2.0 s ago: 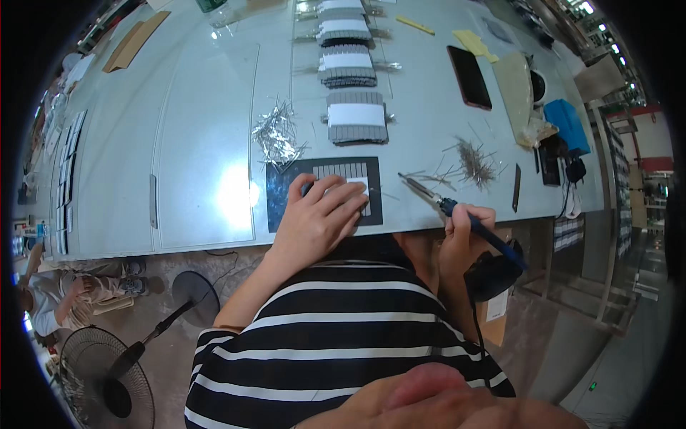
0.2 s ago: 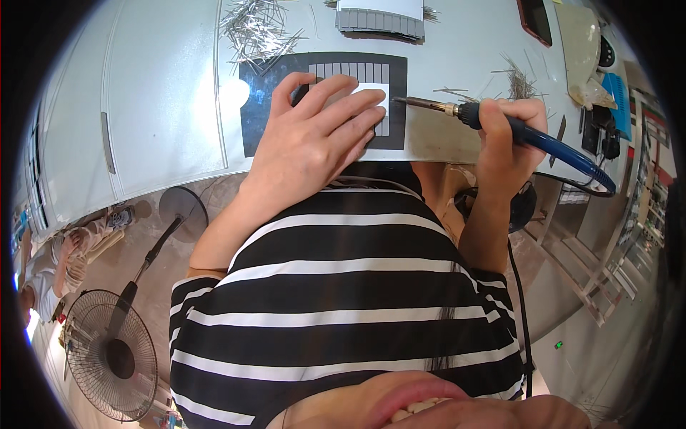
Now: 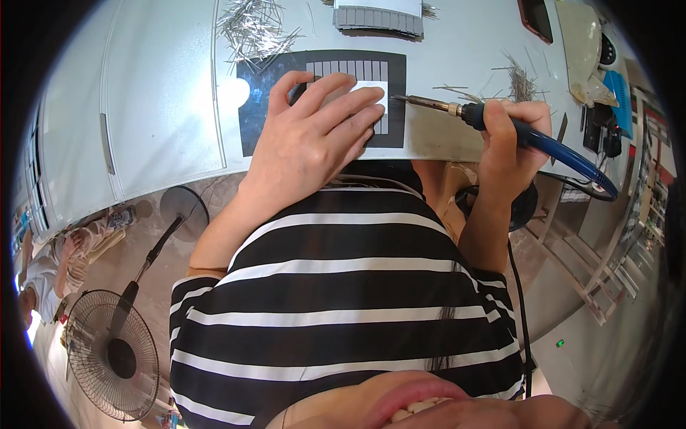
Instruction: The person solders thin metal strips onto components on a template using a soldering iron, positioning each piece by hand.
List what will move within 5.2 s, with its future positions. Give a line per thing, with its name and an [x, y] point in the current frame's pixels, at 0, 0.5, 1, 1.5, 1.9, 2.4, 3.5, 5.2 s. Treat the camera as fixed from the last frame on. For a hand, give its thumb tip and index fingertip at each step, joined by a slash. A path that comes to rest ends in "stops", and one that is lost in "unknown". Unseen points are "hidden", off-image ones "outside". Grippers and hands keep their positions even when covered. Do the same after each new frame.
blue soldering iron: [477, 116] [470, 114] [470, 114] [481, 125] [485, 131] [483, 123] [510, 122] [443, 115]
thin metal strip: hidden hidden hidden hidden hidden hidden [282, 88] [310, 100]
right hand: [489, 101]/[502, 114] [480, 99]/[494, 113] [478, 100]/[494, 114] [493, 115]/[508, 125] [500, 122]/[507, 133] [501, 121]/[501, 126] [529, 121]/[525, 130] [462, 104]/[473, 111]

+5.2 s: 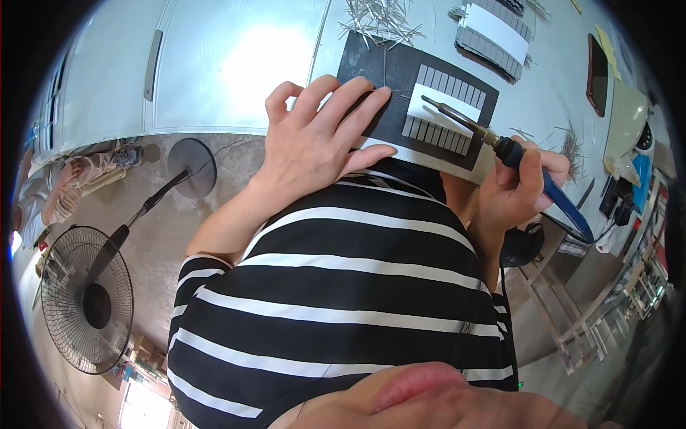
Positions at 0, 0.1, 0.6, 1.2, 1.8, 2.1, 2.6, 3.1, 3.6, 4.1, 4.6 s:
blue soldering iron: [508, 151] [507, 149] [497, 140] [494, 142] stops
left hand: [387, 149]/[383, 94] [388, 146]/[383, 93] [379, 148]/[383, 98] [372, 129]/[379, 88] [364, 112]/[384, 79] [376, 138]/[386, 99] [379, 138]/[386, 101] [380, 136]/[388, 100] [375, 132]/[383, 96] stops
right hand: [529, 149]/[533, 156] [527, 146]/[534, 156] [517, 133]/[517, 145] [505, 143]/[512, 138] [516, 148]/[519, 158] [509, 150]/[507, 158] [501, 150]/[506, 147] [506, 137]/[519, 146] [506, 138]/[519, 144] [501, 135]/[516, 143] [510, 143]/[509, 150]

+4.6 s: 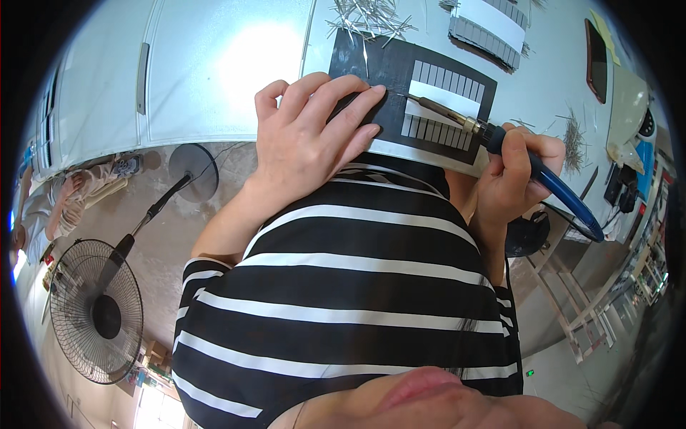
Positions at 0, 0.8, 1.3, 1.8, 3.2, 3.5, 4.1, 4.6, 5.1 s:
blue soldering iron: [493, 138] [491, 137] [493, 135] [486, 141] [482, 146] [480, 145] [477, 146] [475, 141] [481, 144]
left hand: [368, 126]/[378, 90] [385, 132]/[377, 88] stops
right hand: [510, 135]/[510, 142] [503, 128]/[520, 139] [502, 128]/[518, 137] [500, 132]/[508, 143] [497, 138]/[512, 151] [494, 137]/[510, 148] [486, 142]/[505, 150] [477, 136]/[503, 144] [487, 137]/[512, 146]

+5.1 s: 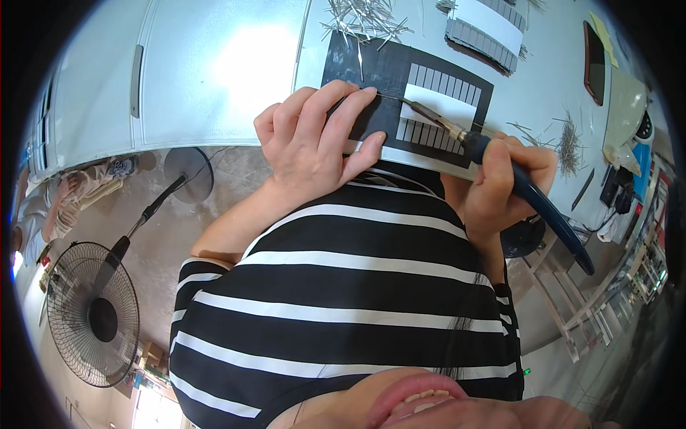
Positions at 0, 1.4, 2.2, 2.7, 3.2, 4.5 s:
blue soldering iron: [477, 147] [554, 149] [540, 159] [534, 148] [539, 145] [549, 148]
gray cell panel with white band: [438, 108] [453, 114] outside outside stops
gray cell panel with white band: [488, 25] [488, 25] [488, 25] [488, 25] [488, 25] [474, 10]
left hand: [380, 133]/[367, 92] [407, 119]/[455, 106] outside [444, 37]/outside [444, 45]/[498, 17] [457, 34]/[505, 5]
right hand: [483, 140]/[508, 149] [554, 159]/[566, 158] [539, 170]/[550, 164] [515, 154]/[542, 154] [536, 151]/[550, 148] [545, 155]/[558, 152]

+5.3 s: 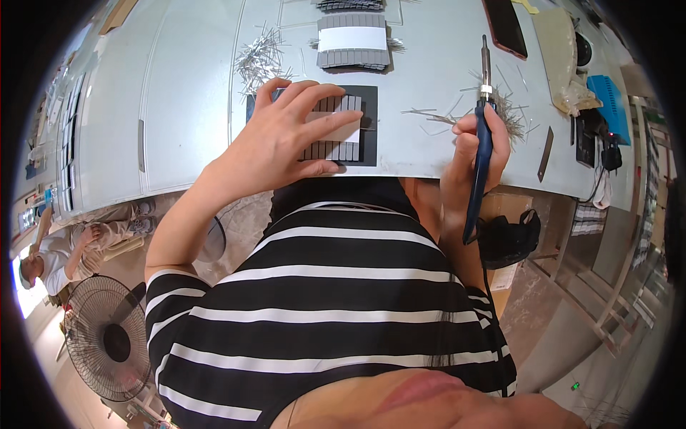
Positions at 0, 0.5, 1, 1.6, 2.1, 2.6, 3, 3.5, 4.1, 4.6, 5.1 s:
blue soldering iron: [485, 109] [482, 102] [495, 100] [440, 95] [488, 157] [439, 162] [433, 153] [508, 201] [505, 167] [505, 177] [505, 200]
thin metal strip: [419, 110] [419, 110] [416, 120] [390, 130] stops
left hand: [329, 165]/[359, 113] [383, 158]/[398, 116] [388, 157]/[398, 122] [341, 157]/[352, 133] [343, 159]/[351, 139] [343, 159]/[351, 140] [343, 160]/[351, 141] [340, 162]/[354, 139] [342, 158]/[361, 136] [350, 169]/[364, 148] [387, 200]/[401, 184]
right hand: [462, 130]/[483, 111] [430, 113]/[455, 101] [452, 112]/[469, 96] [399, 124]/[409, 103] [523, 163]/[505, 139] [450, 156]/[460, 160] [445, 144]/[454, 160] [503, 183]/[517, 195] [504, 157]/[511, 150] [520, 157]/[521, 174] [523, 186]/[524, 194]

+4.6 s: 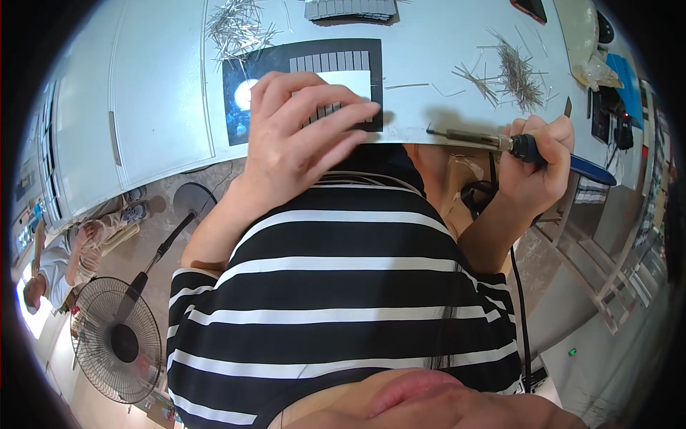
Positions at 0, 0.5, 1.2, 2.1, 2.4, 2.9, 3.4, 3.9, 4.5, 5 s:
blue soldering iron: [525, 148] [527, 174] [559, 171] [499, 111] [502, 115] [495, 114] [480, 116] [475, 118] [472, 117] [469, 117]
gray cell panel with white band: [330, 87] [330, 87] [330, 87] [333, 93] [334, 95] [343, 100] stops
left hand: [351, 134]/[368, 110] [396, 169]/[413, 152] [420, 191]/[432, 168] [344, 126]/[356, 104] [345, 126]/[357, 106] [352, 132]/[364, 110] [353, 136]/[361, 114] stops
right hand: [544, 129]/[543, 146] [548, 163]/[546, 170] [577, 161]/[571, 180] [515, 99]/[520, 113] [518, 104]/[521, 118] [499, 103]/[510, 111] [496, 107]/[506, 116] [491, 112]/[501, 117] [488, 114]/[497, 117] [478, 105]/[499, 115]

